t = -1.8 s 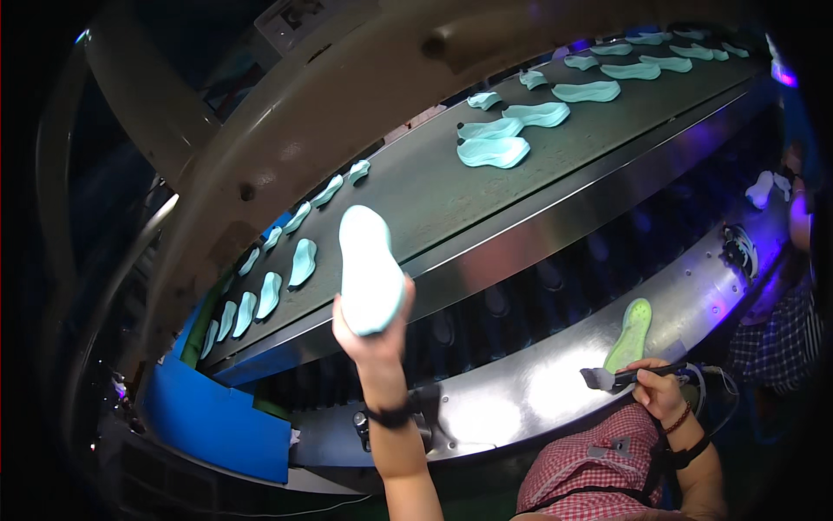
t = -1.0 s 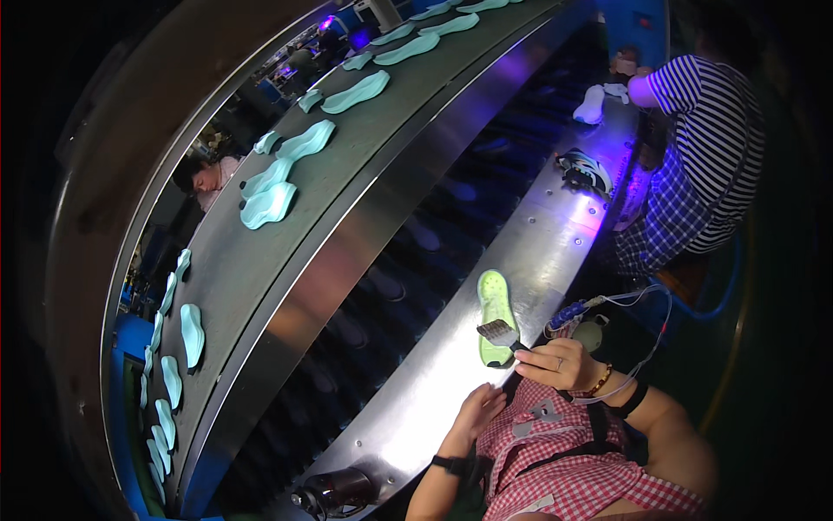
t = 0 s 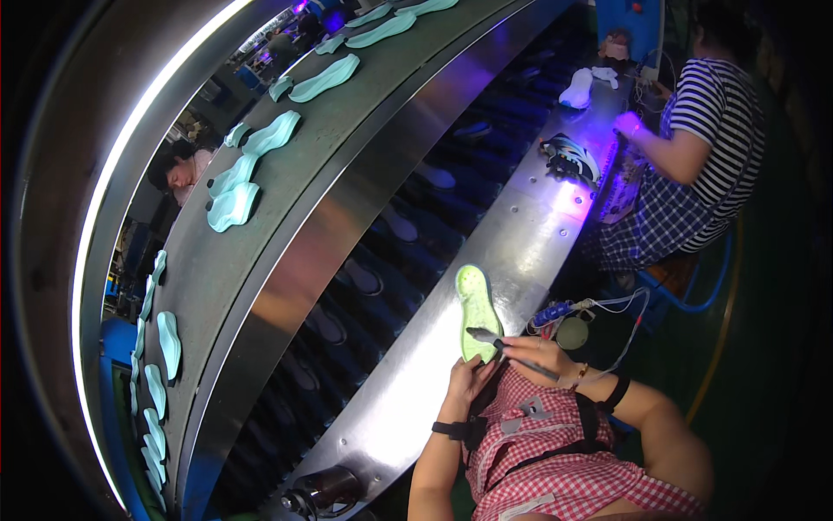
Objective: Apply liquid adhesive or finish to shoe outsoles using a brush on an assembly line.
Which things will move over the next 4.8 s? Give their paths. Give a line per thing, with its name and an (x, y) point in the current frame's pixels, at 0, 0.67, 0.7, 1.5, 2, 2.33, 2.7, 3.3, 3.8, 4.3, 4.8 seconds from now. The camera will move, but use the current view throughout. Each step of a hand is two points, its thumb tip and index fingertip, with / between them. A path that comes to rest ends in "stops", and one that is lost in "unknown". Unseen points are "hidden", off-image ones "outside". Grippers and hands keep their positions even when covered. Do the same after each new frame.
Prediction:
green-lined shoe sole: (478, 314) (484, 317) (484, 318) (440, 323) (465, 321) (478, 319) (497, 319) (436, 316) (475, 299) (490, 324) (490, 320)
black-handled glue brush: (505, 348) (520, 351) (520, 352) (573, 349) (532, 363) (531, 364) (537, 354) (579, 357) (566, 365) (516, 344) (513, 329)
left hand: (478, 356)/(481, 349) (485, 370)/(488, 356) (485, 370)/(488, 356) (457, 367)/(461, 358) (464, 373)/(467, 361) (475, 376)/(475, 364) (489, 381)/(489, 366) (448, 376)/(453, 364) (477, 334)/(482, 326) (481, 368)/(484, 362) (481, 362)/(481, 356)
right hand: (518, 363)/(507, 354) (533, 340)/(524, 345) (533, 341)/(525, 346) (583, 341)/(574, 342) (551, 391)/(537, 385) (552, 390)/(538, 391) (559, 338)/(548, 341) (589, 352)/(580, 349) (578, 387)/(569, 388) (513, 348)/(508, 344) (531, 354)/(519, 347)

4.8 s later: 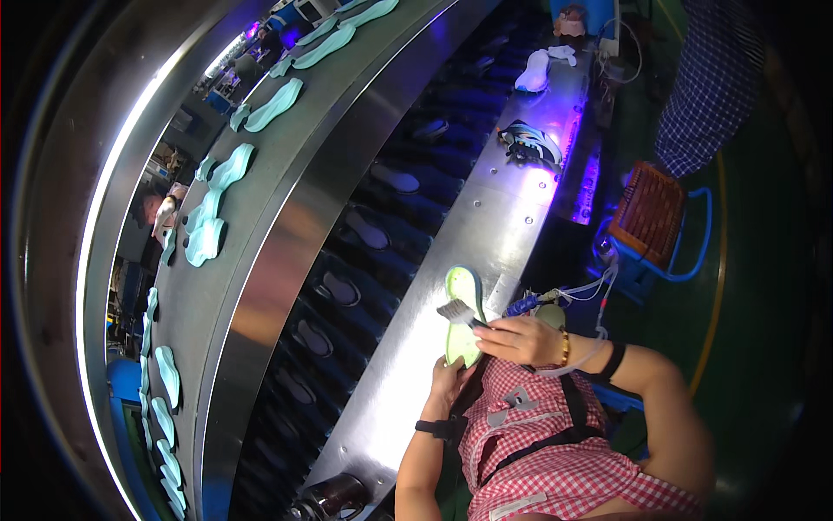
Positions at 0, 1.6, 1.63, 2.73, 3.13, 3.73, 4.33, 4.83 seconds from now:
black-handled glue brush: (478, 326) (512, 334) (523, 338) (580, 324) (572, 324) (552, 328) hidden hidden
left hand: (462, 358)/(463, 352) (484, 352)/(492, 358) (493, 351)/(499, 357) (527, 354)/(512, 320) (529, 352)/(515, 318) unknown
right hand: (500, 348)/(485, 343) (534, 360)/(524, 357) (541, 361)/(532, 358) (581, 334)/(580, 326) (571, 327)/(574, 323) (549, 333)/(553, 330) (554, 334)/(567, 305) (564, 356)/(580, 334)

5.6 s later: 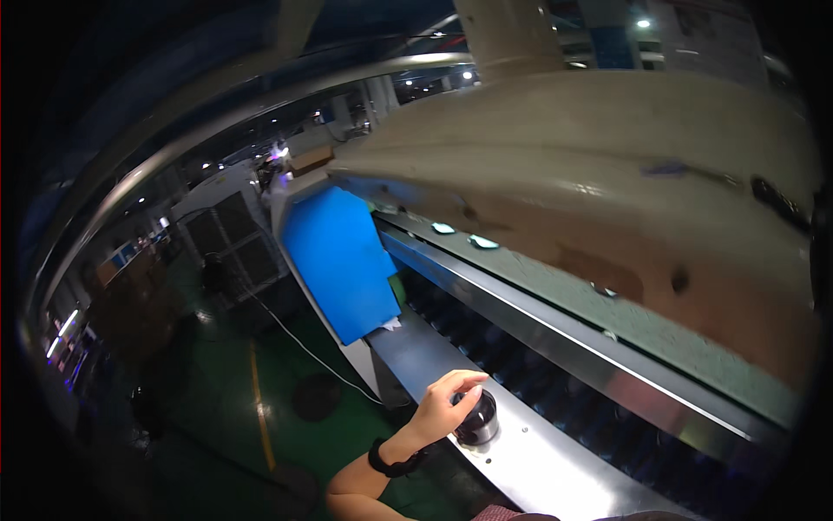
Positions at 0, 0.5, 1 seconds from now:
left hand: (477, 390)/(483, 377) (307, 302)/(308, 294) (252, 271)/(252, 267)
right hand: (595, 456)/(588, 451) (462, 431)/(470, 428) (353, 411)/(366, 408)

